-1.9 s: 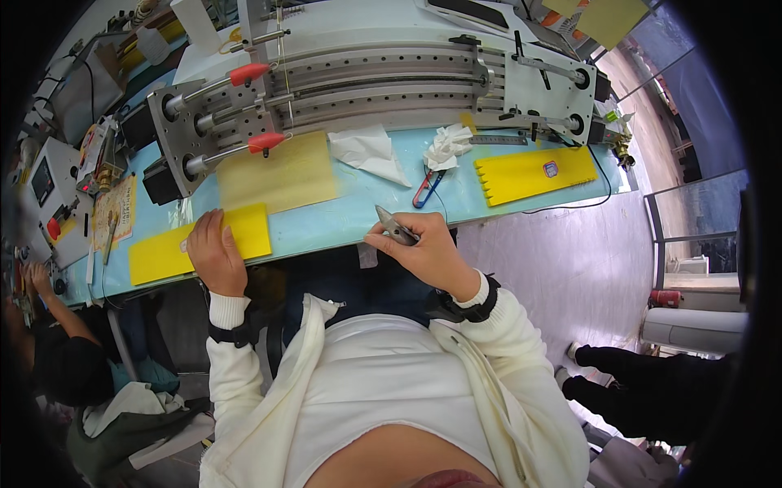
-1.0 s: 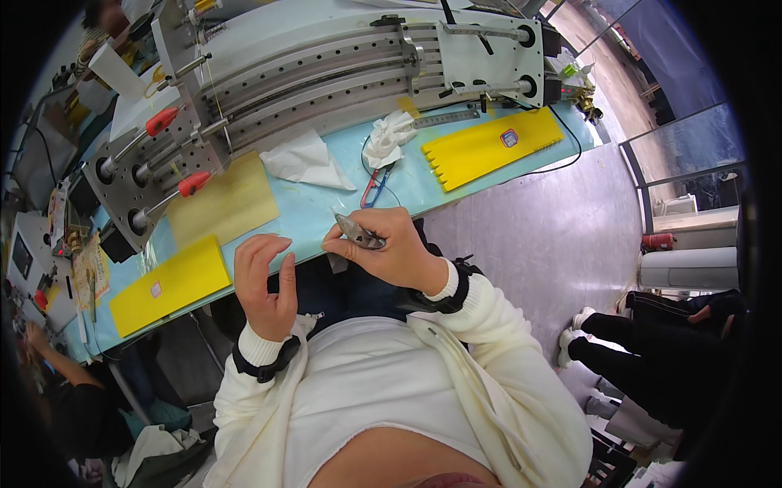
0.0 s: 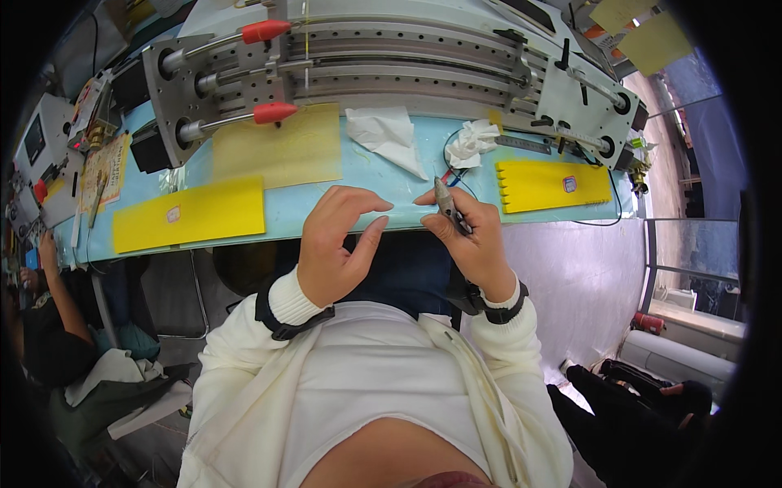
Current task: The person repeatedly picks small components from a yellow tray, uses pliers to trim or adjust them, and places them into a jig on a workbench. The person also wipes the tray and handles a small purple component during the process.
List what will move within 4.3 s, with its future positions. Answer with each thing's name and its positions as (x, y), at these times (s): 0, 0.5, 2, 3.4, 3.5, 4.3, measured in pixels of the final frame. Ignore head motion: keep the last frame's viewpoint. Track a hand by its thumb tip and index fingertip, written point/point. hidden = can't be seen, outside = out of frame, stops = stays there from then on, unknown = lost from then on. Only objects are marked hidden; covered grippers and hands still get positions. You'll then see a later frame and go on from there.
silver pen-shaped tool with yellow end and cord: (450, 209) (435, 202) (339, 133) (357, 150) (359, 150) (377, 66)
gray thread snips: (459, 220) (446, 215) (362, 139) (384, 165) (386, 165) (401, 43)
left hand: (378, 224)/(382, 209) (361, 213)/(366, 198) (314, 137)/(306, 131) (305, 151)/(300, 143) (306, 151)/(300, 142) (258, 71)/(257, 71)
right hand: (416, 221)/(423, 202) (405, 220)/(411, 200) (317, 143)/(318, 143) (339, 167)/(340, 129) (341, 165)/(343, 128) (332, 51)/(339, 51)

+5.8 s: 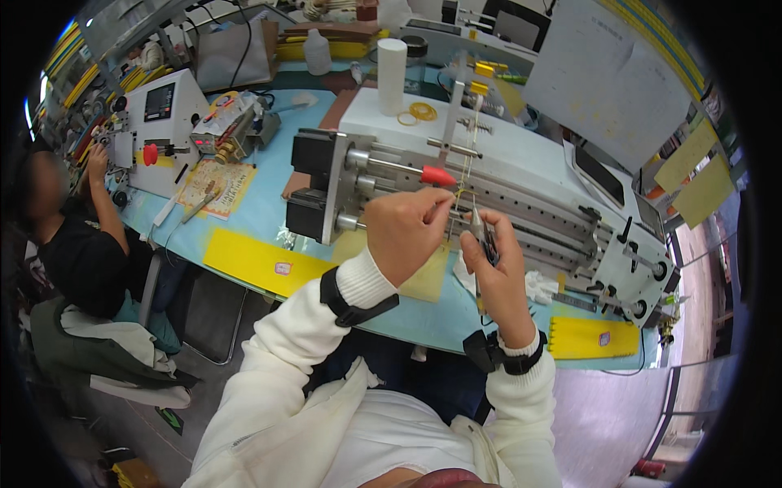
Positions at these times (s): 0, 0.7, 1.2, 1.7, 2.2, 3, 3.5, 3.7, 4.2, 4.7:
silver pen-shaped tool with yellow end and cord: (480, 248) (474, 241) (471, 237) (455, 296) (446, 310) stops
gray thread snips: (490, 246) (490, 245) (487, 242) (470, 308) (455, 291) (459, 263) (459, 260) (459, 257) (509, 223) (482, 201)
left hand: (446, 202)/(446, 194) (445, 205)/(447, 197) (445, 207)/(448, 198) (417, 227)/(418, 216) (434, 261)/(434, 252) (447, 235)/(439, 236) (447, 236)/(438, 237) (446, 237)/(438, 235) (453, 202)/(447, 194) (459, 177)/(454, 175)
right hand: (458, 237)/(470, 219) (459, 236)/(463, 213) (459, 233)/(462, 208) (446, 308)/(445, 276) (454, 306)/(454, 271) (459, 274)/(456, 251) (461, 274)/(455, 249) (462, 275)/(457, 248) (504, 240)/(513, 211) (486, 218)/(486, 191)

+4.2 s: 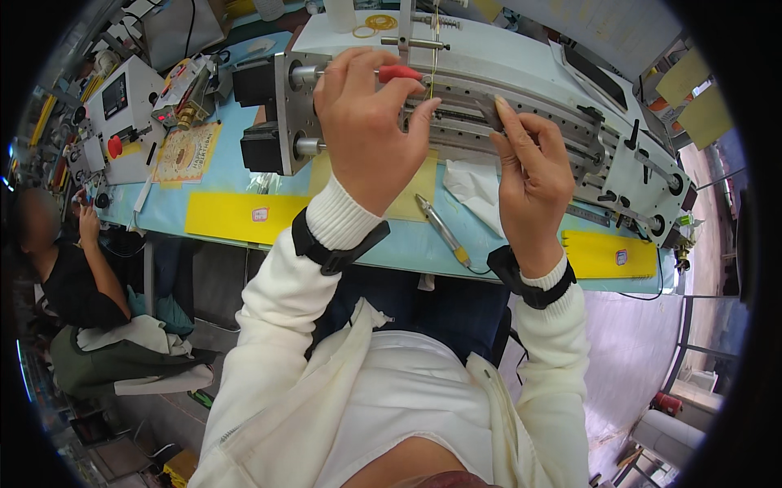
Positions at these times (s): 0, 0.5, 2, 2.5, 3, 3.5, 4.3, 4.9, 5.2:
gray thread snips: (495, 117) (460, 97) (469, 90) (636, 254) (636, 239) (638, 246) (612, 243) (548, 220) (473, 161)
left hand: (423, 102)/(414, 93) (425, 73)/(418, 71) (416, 58)/(402, 58) (502, 173)/(507, 162) (599, 204)/(597, 191) (610, 198)/(606, 195) (581, 228)/(572, 228) (466, 259)/(461, 255) (432, 285)/(427, 281)
right hand: (494, 140)/(497, 102) (468, 117)/(461, 85) (474, 116)/(468, 79) (628, 228)/(643, 218) (625, 223)/(661, 204) (624, 231)/(653, 207) (597, 227)/(636, 199) (494, 230)/(506, 181) (445, 167)/(456, 145)

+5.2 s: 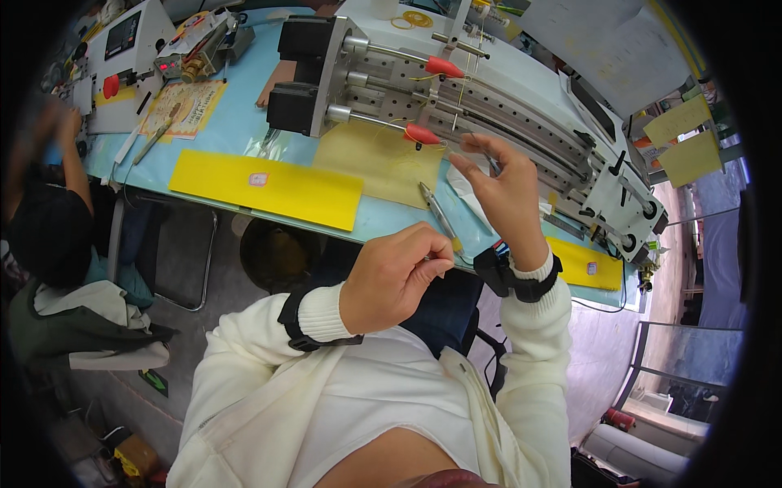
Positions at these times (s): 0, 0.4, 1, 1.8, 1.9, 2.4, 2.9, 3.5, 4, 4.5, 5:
gray thread snips: (485, 159) (457, 164) (329, 210) (334, 204) (335, 204) (344, 204) (486, 229) (639, 222) (629, 194) (622, 220) (609, 238)
left hand: (445, 263)/(441, 258) (353, 214)/(354, 213) (177, 194)/(180, 197) (184, 198)/(182, 197) (184, 199)/(182, 196) (183, 207)/(180, 192) (182, 186)/(172, 164) (589, 183)/(600, 174) (607, 168)/(605, 158) (611, 169)/(606, 163) (595, 207)/(589, 205)
right hand: (460, 159)/(470, 142) (434, 168)/(431, 161) (327, 228)/(318, 174) (329, 230)/(320, 180) (329, 231)/(322, 180) (336, 227)/(328, 172) (457, 215)/(461, 197) (625, 202)/(651, 196) (625, 201)/(649, 183) (612, 209)/(647, 194) (594, 219)/(638, 196)

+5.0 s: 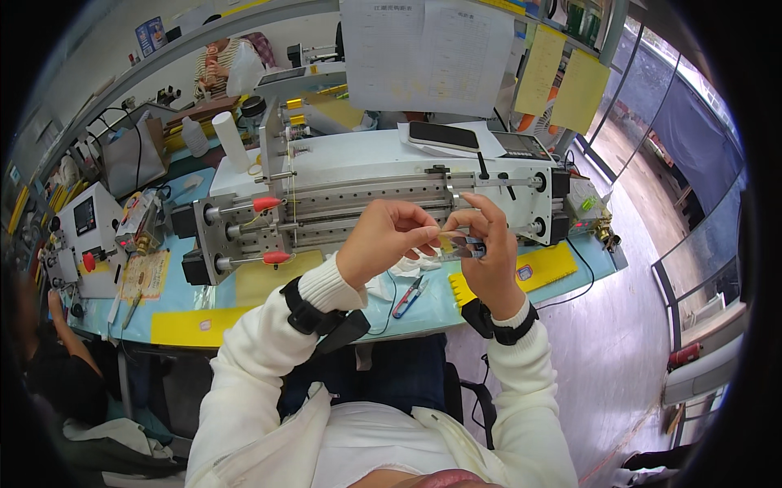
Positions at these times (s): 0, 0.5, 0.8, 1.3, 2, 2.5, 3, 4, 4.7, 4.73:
gray thread snips: (468, 248) (407, 266) (345, 198) (305, 208) (273, 344) (280, 335) (280, 335) (565, 286) (549, 279) (546, 278)
left hand: (436, 231)/(436, 232) (356, 286)/(350, 279) (290, 311)/(291, 307) (244, 315)/(247, 315) (168, 345)/(171, 347) (169, 346)/(171, 346) (169, 346)/(170, 347) (319, 295)/(317, 282) (469, 313)/(490, 301) (468, 313)/(490, 301)
right hand: (454, 239)/(464, 193) (374, 281)/(369, 220) (322, 214)/(324, 189) (287, 215)/(288, 213) (266, 351)/(251, 336) (276, 341)/(264, 328) (276, 342)/(263, 329) (546, 282)/(551, 274) (547, 282)/(559, 261) (548, 282)/(559, 260)

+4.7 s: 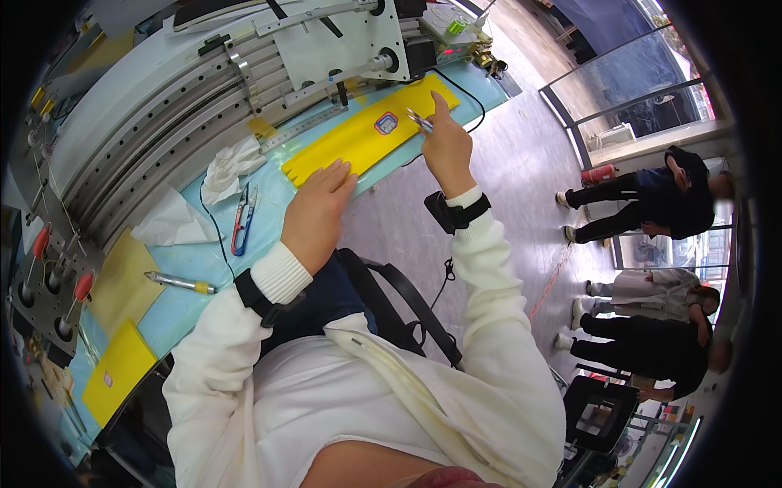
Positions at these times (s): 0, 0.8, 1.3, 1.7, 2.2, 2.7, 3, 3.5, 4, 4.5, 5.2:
gray thread snips: (422, 122) (365, 178) (313, 155) (327, 76) (215, 233) (149, 234) (255, 266) (392, 118) (460, 113) (436, 127) (405, 125)
left hand: (331, 202)/(352, 176) (296, 182)/(302, 183) (251, 185)/(258, 178) (169, 199)/(179, 186) (137, 297)/(139, 286) (160, 292)/(159, 281) (212, 255)/(223, 248) (281, 184)/(271, 159) (298, 195)/(302, 173) (313, 210)/(333, 183) (346, 187)/(335, 164)
right hand: (425, 126)/(433, 97) (320, 183)/(332, 126) (320, 148)/(261, 103) (335, 79)/(280, 36) (211, 236)/(169, 232) (140, 253)/(115, 241) (255, 247)/(178, 222) (349, 117)/(361, 73) (429, 112)/(445, 92) (432, 131)/(437, 102) (364, 152)/(369, 110)

